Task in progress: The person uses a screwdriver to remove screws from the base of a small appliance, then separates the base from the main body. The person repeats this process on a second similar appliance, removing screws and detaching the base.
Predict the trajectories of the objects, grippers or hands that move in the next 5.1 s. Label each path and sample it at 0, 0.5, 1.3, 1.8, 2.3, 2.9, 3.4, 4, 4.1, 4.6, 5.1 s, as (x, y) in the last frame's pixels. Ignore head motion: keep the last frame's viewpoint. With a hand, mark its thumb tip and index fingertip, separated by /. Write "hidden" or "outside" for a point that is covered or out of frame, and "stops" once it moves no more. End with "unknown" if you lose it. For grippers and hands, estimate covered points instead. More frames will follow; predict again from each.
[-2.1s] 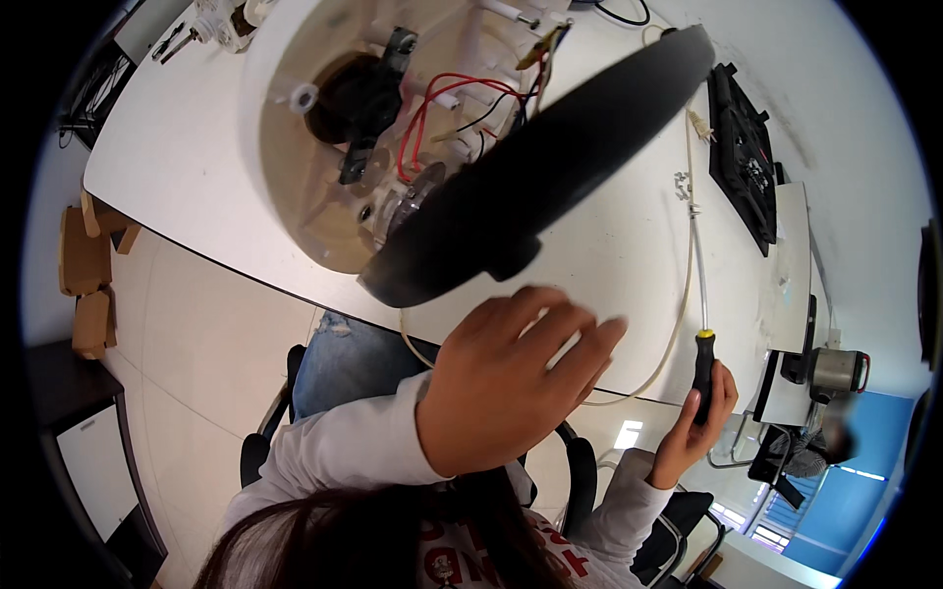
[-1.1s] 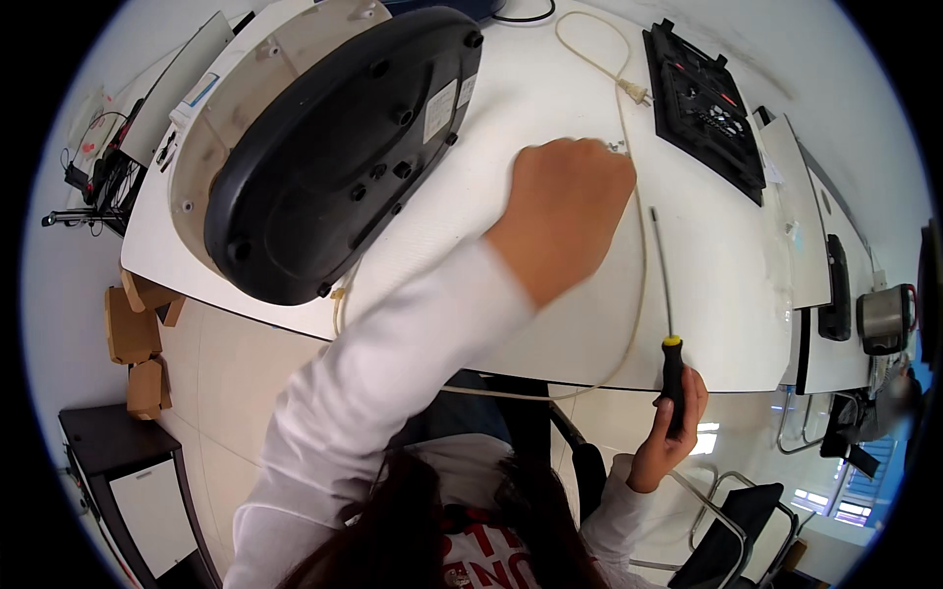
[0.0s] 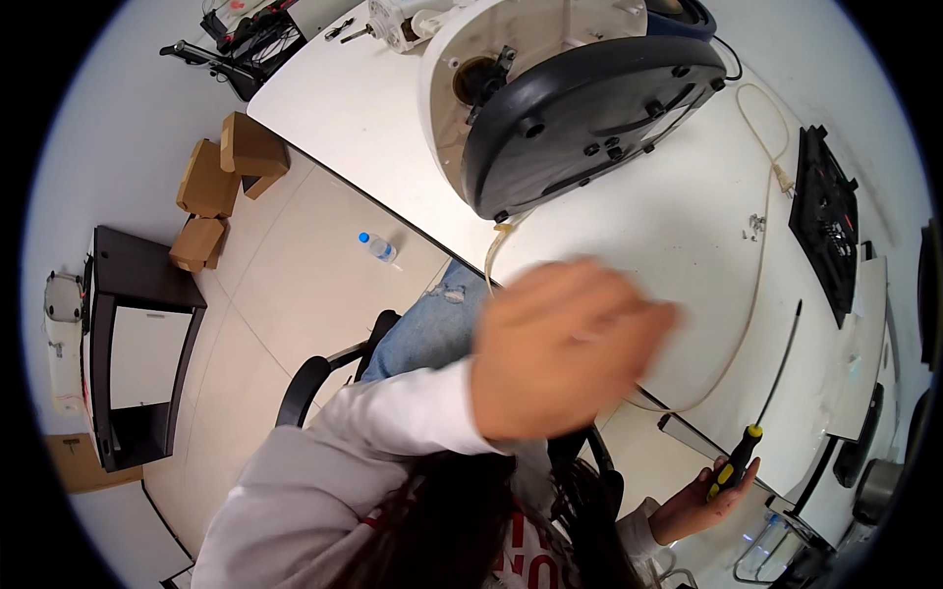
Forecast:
black and yellow screwdriver: (756, 427) (626, 382) (610, 386) (608, 402) (616, 410) (597, 380) (567, 358) (537, 352) (530, 354) (502, 384) (499, 360)
black oval base cover: (589, 125) (618, 158) (656, 222) (654, 221) (677, 224) (539, 120) (480, 74) (457, 22) (460, 19) (454, 22) (464, 29)
white fan body with wiring: (494, 59) (554, 104) (560, 123) (554, 120) (583, 126) (435, 85) (320, 18) outside outside outside outside
left hand: (635, 330)/(662, 307) (488, 256)/(485, 199) (477, 273)/(498, 230) (487, 282)/(477, 216) (545, 248)/(465, 121) (497, 180)/(451, 116) (428, 87)/(421, 67) (358, 20)/(383, 7) (360, 17)/(385, 5) (357, 15)/(390, 8) (372, 25)/(397, 27)
right hand: (739, 488)/(751, 460) (648, 446)/(666, 420) (615, 442)/(640, 419) (596, 455)/(628, 418) (596, 453)/(637, 417) (619, 449)/(654, 412) (549, 500)/(662, 456) (654, 525)/(664, 430) (663, 528)/(643, 433) outside/(644, 530) outside/(677, 492)

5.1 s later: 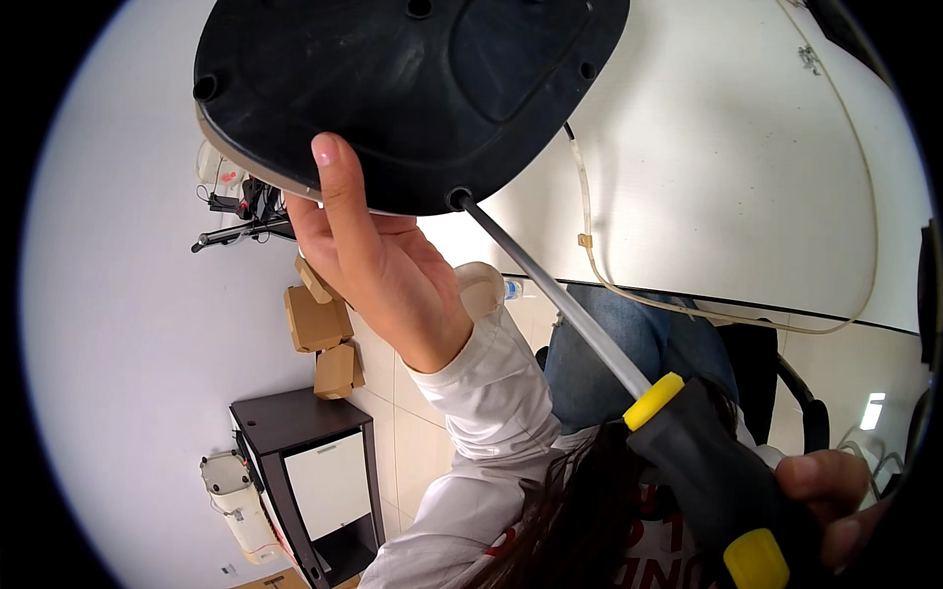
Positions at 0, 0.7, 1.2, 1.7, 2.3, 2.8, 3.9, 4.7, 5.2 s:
black and yellow screwdriver: (653, 401) (673, 372) (668, 364) (668, 366) (689, 336) (689, 343) (699, 333) (729, 324) (715, 329)
black oval base cover: (408, 84) (410, 85) (409, 84) (418, 83) (431, 81) (433, 73) (451, 69) (459, 61) (462, 67)
white fan body with wiring: (233, 156) (232, 159) (233, 159) (232, 161) (237, 157) (230, 151) (243, 142) (243, 131) (248, 135)
left hand: (317, 157)/(348, 132) (320, 168)/(336, 138) (321, 169)/(341, 142) (327, 161)/(338, 134) (351, 161)/(351, 146) (350, 161)/(351, 150) (371, 160)/(366, 148) (377, 153)/(373, 142) (379, 163)/(387, 150)

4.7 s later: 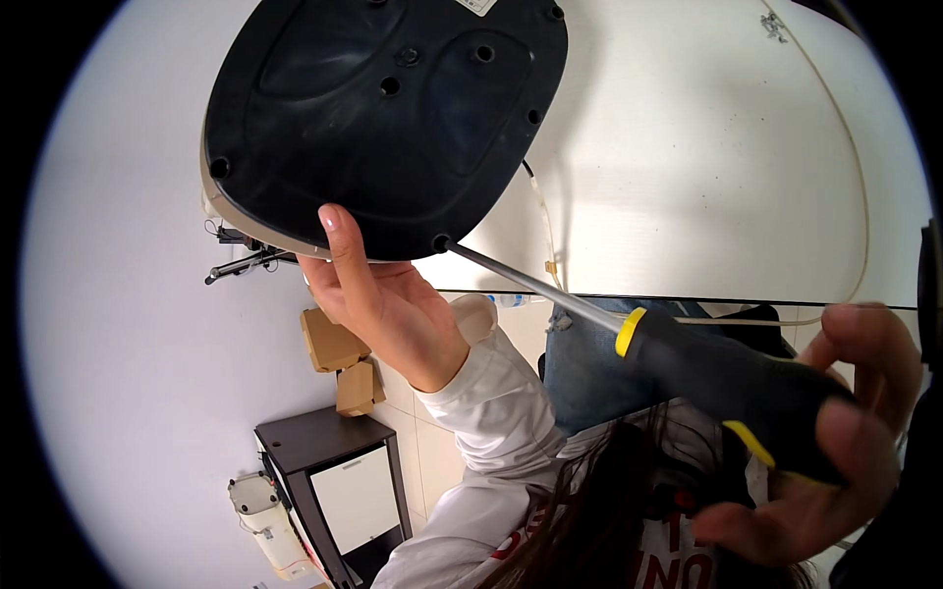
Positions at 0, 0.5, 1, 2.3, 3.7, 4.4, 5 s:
black and yellow screwdriver: (629, 331) (629, 334) (641, 335) (657, 324) (705, 331) (910, 207) (890, 156)
black oval base cover: (385, 115) (388, 119) (394, 121) (408, 112) (416, 105) (490, 72) (477, 80)
white fan body with wiring: (222, 206) (226, 209) (230, 211) (235, 200) (238, 190) (338, 117) (344, 107)
small metal screw: hidden hidden hidden hidden (485, 229) (808, 67) (797, 58)
left hand: (325, 211)/(329, 196) (328, 219)/(341, 201) (333, 211)/(343, 211) (352, 202)/(354, 204) (361, 199)/(350, 185) (463, 212)/(414, 193) (717, 259)/(729, 187)
right hand: (761, 504)/(847, 380) (722, 520)/(892, 349) (742, 482)/(839, 386) (742, 469)/(791, 355) (784, 478)/(871, 425) unknown

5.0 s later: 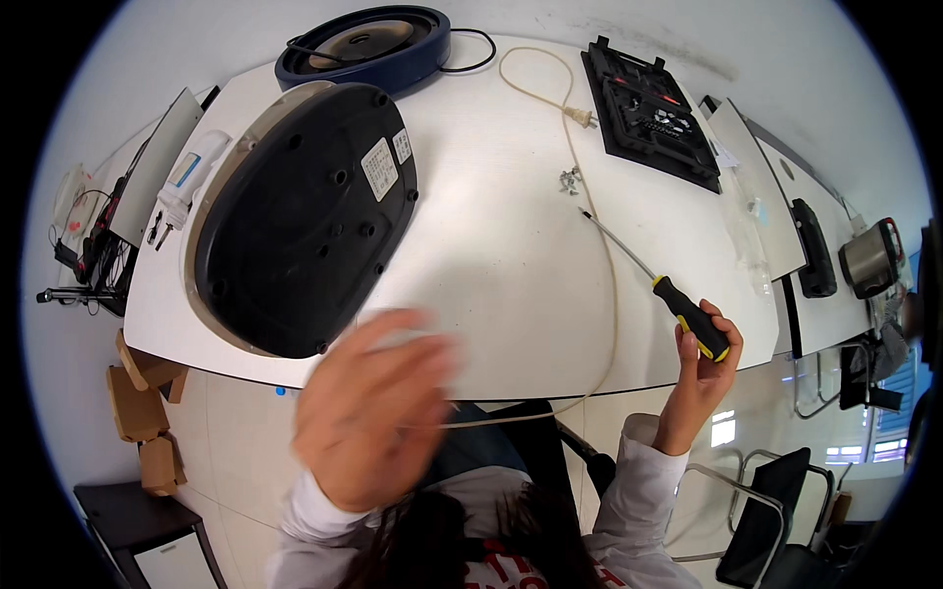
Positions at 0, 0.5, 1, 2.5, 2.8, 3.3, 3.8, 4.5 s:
black and yellow screwdriver: (657, 280) (659, 283) (666, 286) (696, 306) (703, 307) (699, 307) (694, 307) (668, 311)
black oval base cover: (306, 218) (306, 218) (306, 218) (421, 262) (462, 316) (355, 399) (159, 316) (163, 340)
left hand: (433, 383)/(426, 349) (545, 223)/(571, 199) (550, 222)/(575, 201) (401, 356)/(418, 304) (468, 418)/(486, 393) outside (176, 391)/(160, 374) (194, 366)/(185, 340)
right hand: (692, 331)/(717, 317) (698, 327)/(712, 311) (708, 330)/(720, 317) (746, 342)/(732, 315) (747, 342)/(733, 316) (738, 345)/(730, 319) (743, 341)/(731, 313) (724, 340)/(723, 319)

